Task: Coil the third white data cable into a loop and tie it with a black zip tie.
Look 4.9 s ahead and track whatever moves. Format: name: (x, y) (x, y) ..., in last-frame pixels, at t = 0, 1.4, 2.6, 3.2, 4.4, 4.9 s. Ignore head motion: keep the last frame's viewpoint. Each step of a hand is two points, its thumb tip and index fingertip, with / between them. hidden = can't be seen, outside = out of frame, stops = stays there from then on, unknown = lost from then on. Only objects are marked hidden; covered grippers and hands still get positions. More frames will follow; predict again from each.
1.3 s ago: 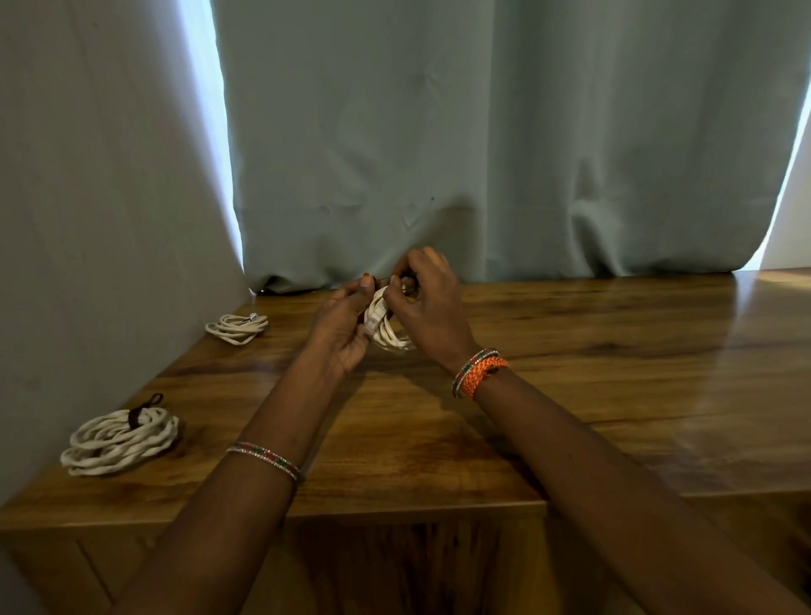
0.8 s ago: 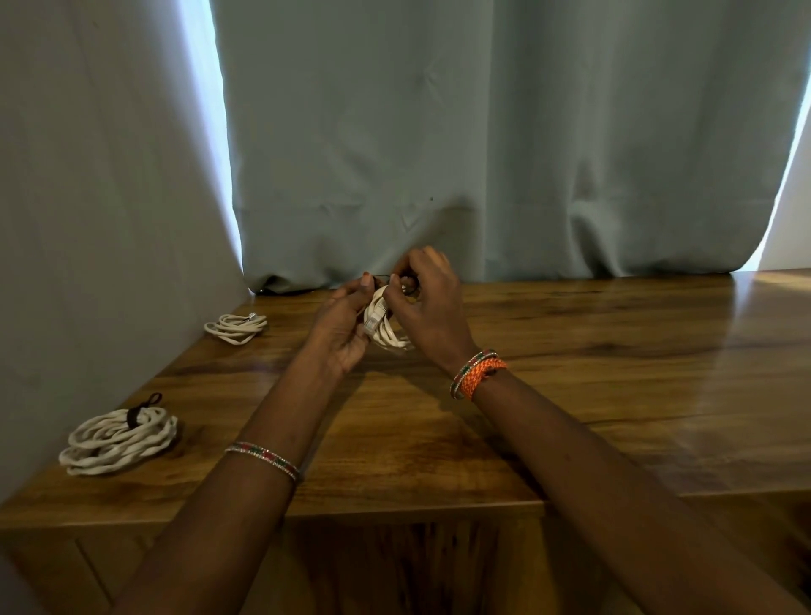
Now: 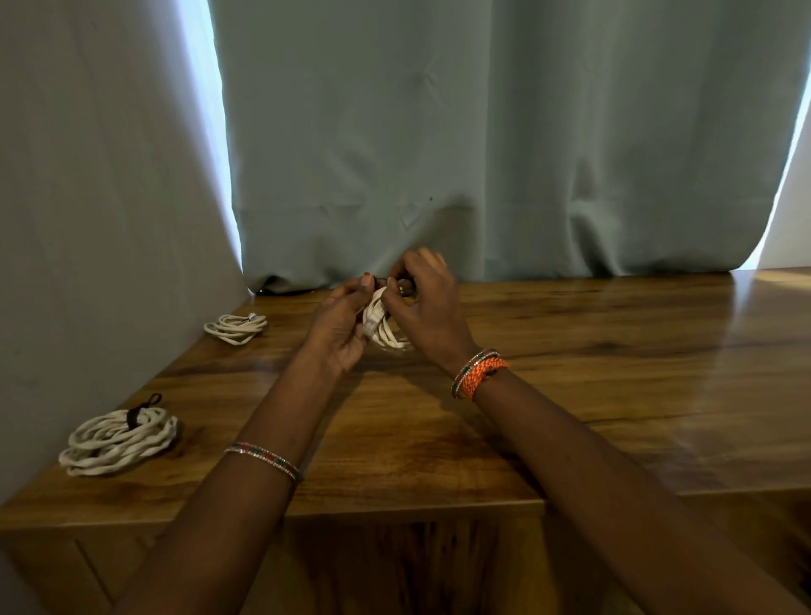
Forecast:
coiled white twisted cable: (384, 320) (396, 337) (381, 312) (395, 337) (396, 315) (413, 322)
black zip tie: (385, 281) (385, 298) (370, 300) (403, 296) (408, 280) (425, 286)
left hand: (372, 276)/(379, 279) (380, 275)/(379, 281) (351, 263)/(353, 272) (403, 321)/(401, 290) (404, 304)/(395, 282) (420, 306)/(420, 283)
right hand: (389, 283)/(395, 286) (392, 305)/(384, 290) (372, 321)/(384, 323) (404, 296)/(396, 303) (429, 254)/(420, 247) (445, 249)/(464, 235)

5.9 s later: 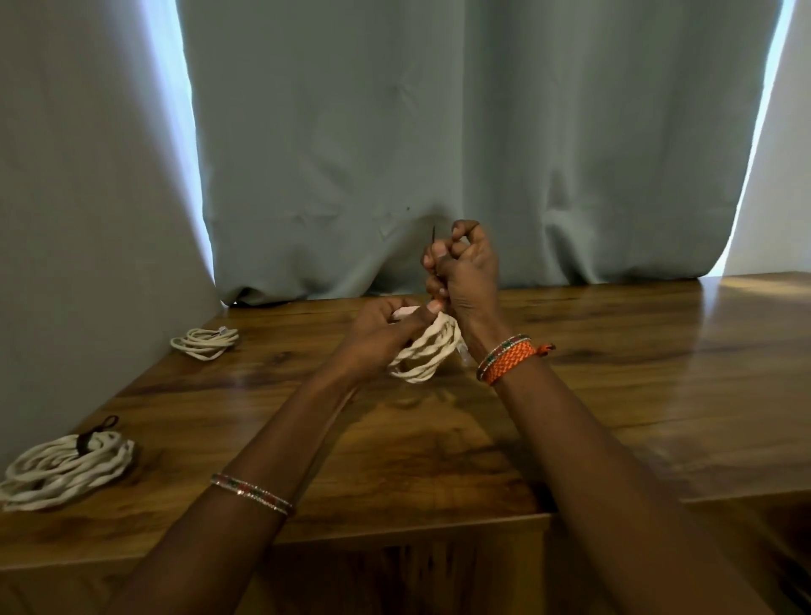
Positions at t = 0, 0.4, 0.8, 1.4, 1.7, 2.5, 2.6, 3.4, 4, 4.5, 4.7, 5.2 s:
coiled white twisted cable: (426, 344) (423, 338) (427, 350) (415, 343) (419, 348) (414, 358) stops
black zip tie: (435, 247) (434, 295) (436, 300) (433, 295) (435, 299) (430, 317) stops
left hand: (438, 304)/(438, 318) (425, 308)/(425, 298) (437, 320)/(436, 296) (428, 318)/(430, 299) (433, 324)/(434, 305) (426, 335)/(431, 312) (425, 337)/(430, 317) stops
right hand: (431, 255)/(450, 237) (438, 270)/(459, 237) (435, 261)/(443, 237) (456, 259)/(444, 251) (455, 265)/(442, 253) (449, 303)/(428, 300) (453, 305)/(428, 305) (450, 304)/(430, 311) (452, 306)/(425, 318) (451, 298)/(425, 296) (452, 302)/(433, 302) (452, 303)/(431, 308)

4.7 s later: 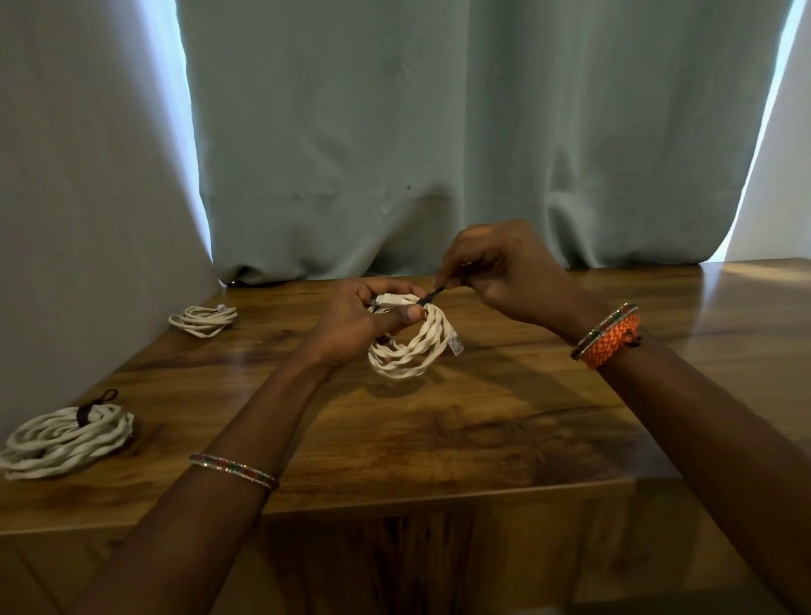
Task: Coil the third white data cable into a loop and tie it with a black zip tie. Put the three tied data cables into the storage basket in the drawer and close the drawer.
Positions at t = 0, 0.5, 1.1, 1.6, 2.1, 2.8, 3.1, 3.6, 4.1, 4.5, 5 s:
coiled white twisted cable: (411, 336) (410, 335) (407, 334) (406, 334) (411, 343) (400, 317) (381, 313) (342, 316) (139, 319) (117, 364) (121, 356)
large white twisted cable coil: (68, 440) (68, 440) (68, 440) (68, 440) (68, 440) (68, 440) (68, 440) (68, 440) (68, 440) (80, 437) (108, 386)
black zip tie: (430, 297) (427, 296) (426, 296) (426, 297) (428, 308) (409, 276) (393, 273) (354, 287) (185, 298) (161, 346) hidden
left hand: (422, 312)/(426, 294) (421, 311)/(425, 292) (424, 311)/(426, 290) (423, 310)/(426, 292) (426, 320)/(428, 300) (401, 288)/(386, 259) (382, 279)/(358, 257) (305, 255)/(305, 261) (50, 267)/(79, 270) (90, 378)/(98, 385) (112, 400)/(98, 396)
right hand: (453, 279)/(435, 279) (453, 279)/(432, 285) (452, 280)/(429, 284) (438, 290)/(423, 279) (437, 299)/(423, 293) (425, 306)/(414, 315) (401, 311)/(399, 310) (369, 315)/(363, 312) (196, 323)/(188, 315) (144, 339)/(190, 328) (224, 327)/(219, 299)

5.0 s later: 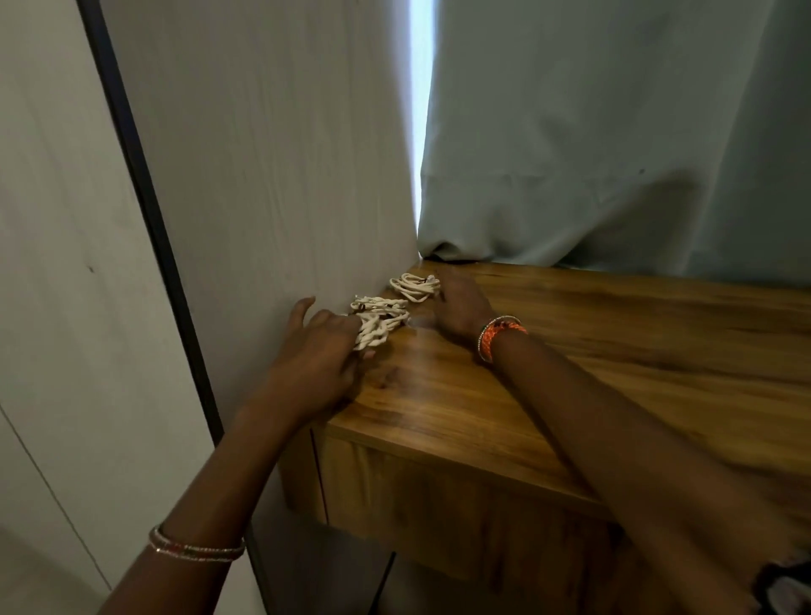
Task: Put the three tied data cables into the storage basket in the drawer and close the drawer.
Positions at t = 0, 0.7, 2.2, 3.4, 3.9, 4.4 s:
coiled white twisted cable: (380, 308) hidden hidden hidden (400, 297) (575, 265)
large white twisted cable coil: (369, 330) (421, 262) hidden hidden hidden hidden
small white cable coil: (416, 287) (476, 292) hidden hidden hidden hidden
left hand: (374, 342)/(359, 336) (428, 272)/(425, 261) unknown
right hand: (438, 298)/(436, 271) (475, 301)/(484, 292) unknown

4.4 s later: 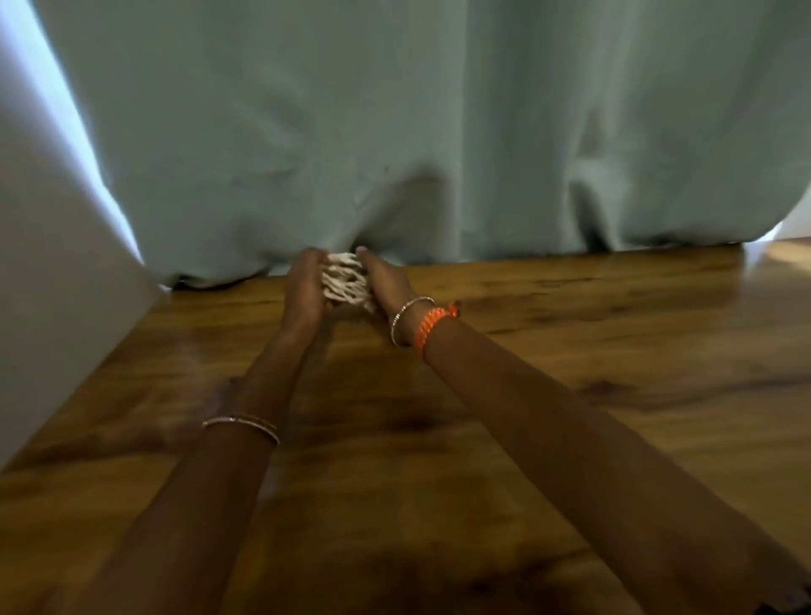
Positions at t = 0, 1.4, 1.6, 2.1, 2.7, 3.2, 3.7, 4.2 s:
coiled white twisted cable: (345, 280) outside outside outside outside outside hidden hidden
left hand: (327, 251)/(342, 262) outside outside outside unknown
right hand: (361, 249)/(368, 270) outside outside outside unknown

